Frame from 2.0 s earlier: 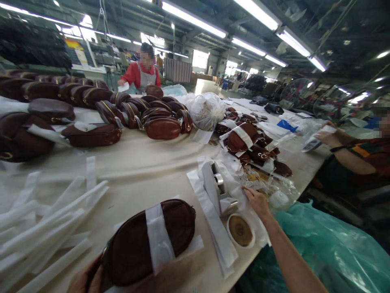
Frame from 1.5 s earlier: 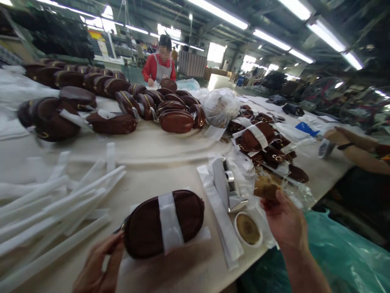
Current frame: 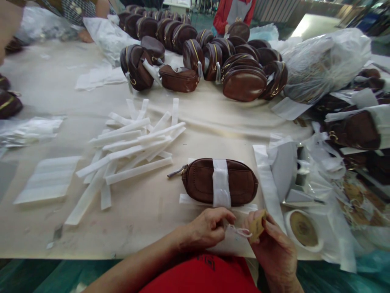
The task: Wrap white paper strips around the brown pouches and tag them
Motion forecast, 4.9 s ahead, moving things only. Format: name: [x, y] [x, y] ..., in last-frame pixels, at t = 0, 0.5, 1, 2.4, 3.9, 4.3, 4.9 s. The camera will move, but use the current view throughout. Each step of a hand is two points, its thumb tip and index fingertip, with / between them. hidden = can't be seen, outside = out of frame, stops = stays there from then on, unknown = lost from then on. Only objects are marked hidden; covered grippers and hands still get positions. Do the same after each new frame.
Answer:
tan hang tag with string: [257, 225] [260, 228] [235, 227] [236, 223] hidden hidden [202, 230]
left hand: [219, 232]/[236, 225] [226, 224]/[226, 228] [225, 222]/[219, 229] [203, 213]/[204, 217] unknown
right hand: [264, 222]/[257, 220] [268, 225]/[262, 226] [242, 223]/[236, 224] [245, 233]/[238, 219] unknown

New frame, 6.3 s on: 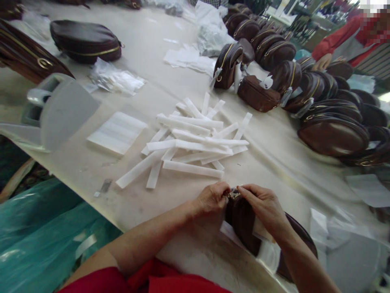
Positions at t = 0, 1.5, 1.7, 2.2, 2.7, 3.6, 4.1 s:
tan hang tag with string: [261, 229] [262, 228] [262, 228] hidden hidden hidden [250, 203]
left hand: [225, 197]/[231, 196] [227, 199]/[228, 202] [225, 194]/[226, 199] [222, 185]/[220, 187] [222, 186]/[223, 187] [221, 186]/[222, 185] [221, 180]/[226, 176]
right hand: [237, 188]/[233, 193] [233, 193]/[233, 200] [237, 192]/[234, 198] [230, 190]/[228, 196] [229, 190]/[227, 194] [236, 196]/[233, 198] [251, 203]/[246, 194]

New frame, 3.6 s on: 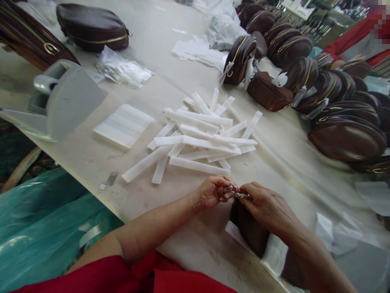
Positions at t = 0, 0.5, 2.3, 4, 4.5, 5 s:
brown oval pouch with white band: [274, 244] [276, 243] [293, 240] hidden hidden hidden
brown oval pouch with white flap: [347, 138] [347, 138] [347, 138] [347, 138] [341, 152] [337, 165]
left hand: [229, 186]/[229, 185] [231, 179]/[235, 176] [240, 190]/[233, 183] [256, 185]/[245, 178] [250, 186]/[253, 188] [255, 191]/[259, 191]
right hand: [244, 196]/[240, 198] [260, 205]/[254, 195] [266, 192]/[257, 191] unknown

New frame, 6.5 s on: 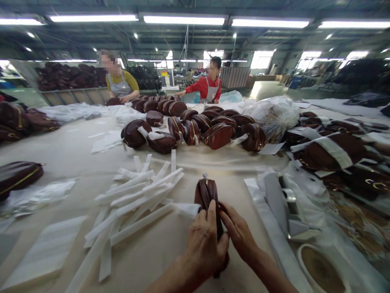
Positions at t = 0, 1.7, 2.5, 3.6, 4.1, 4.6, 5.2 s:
brown oval pouch with white flap: [209, 216] [214, 222] hidden [200, 229] [199, 226] [207, 222] [225, 222]
narrow folded white paper strip: hidden hidden hidden [197, 213] [201, 215] [215, 211] [227, 210]
left hand: [221, 232]/[214, 202] [214, 222]/[212, 209] unknown
right hand: [223, 215]/[216, 204] [230, 221]/[230, 221] [172, 174]/[171, 175] [222, 214]/[213, 213] [224, 212]/[214, 210] [232, 220]/[225, 209] [249, 227]/[244, 212]

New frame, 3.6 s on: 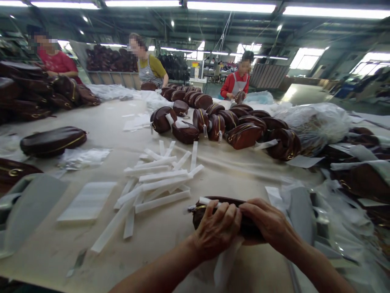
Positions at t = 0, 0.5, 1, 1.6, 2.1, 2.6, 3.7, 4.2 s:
brown oval pouch with white flap: [232, 220] [230, 218] [232, 216] [245, 220] [243, 217] [245, 217] [221, 207] [236, 200]
narrow folded white paper strip: [221, 204] [224, 207] [239, 208] [253, 210] [251, 207] [248, 206] [236, 174] [236, 174]
left hand: [234, 225]/[241, 212] [235, 220]/[240, 206] [241, 216]/[237, 207] [244, 214]/[239, 201] [245, 213]/[237, 200] [245, 214]/[237, 200] [223, 181]/[217, 186] [236, 177]/[229, 183]
right hand: [249, 212]/[238, 209] [250, 211]/[239, 206] [255, 221]/[250, 208] [274, 233]/[272, 217] [330, 284]/[327, 270] [272, 209]/[272, 202] [248, 208]/[247, 198] [252, 226]/[246, 224]

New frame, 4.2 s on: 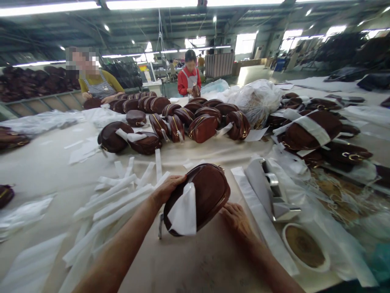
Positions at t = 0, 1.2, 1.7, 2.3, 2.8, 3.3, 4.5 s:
brown oval pouch with white flap: [197, 199] [200, 206] [196, 223] [197, 231] [200, 231] [200, 229] [189, 231]
narrow folded white paper strip: [189, 175] [189, 175] [189, 175] [195, 194] [195, 197] stops
long white tissue paper strip: hidden [204, 264] [201, 281] [182, 184] [182, 195] [182, 210] [185, 210]
left hand: [189, 177]/[189, 184] [202, 186]/[195, 190] [198, 197]/[190, 202] [192, 202]/[188, 206] [193, 203]/[187, 201] [185, 205]/[185, 203] [186, 238]/[190, 220]
right hand: [223, 214]/[218, 215] [203, 285]/[197, 282] [203, 282]/[196, 278] [204, 194]/[209, 201] [180, 182]/[186, 181] [187, 213]/[191, 216] [201, 227]/[190, 228]

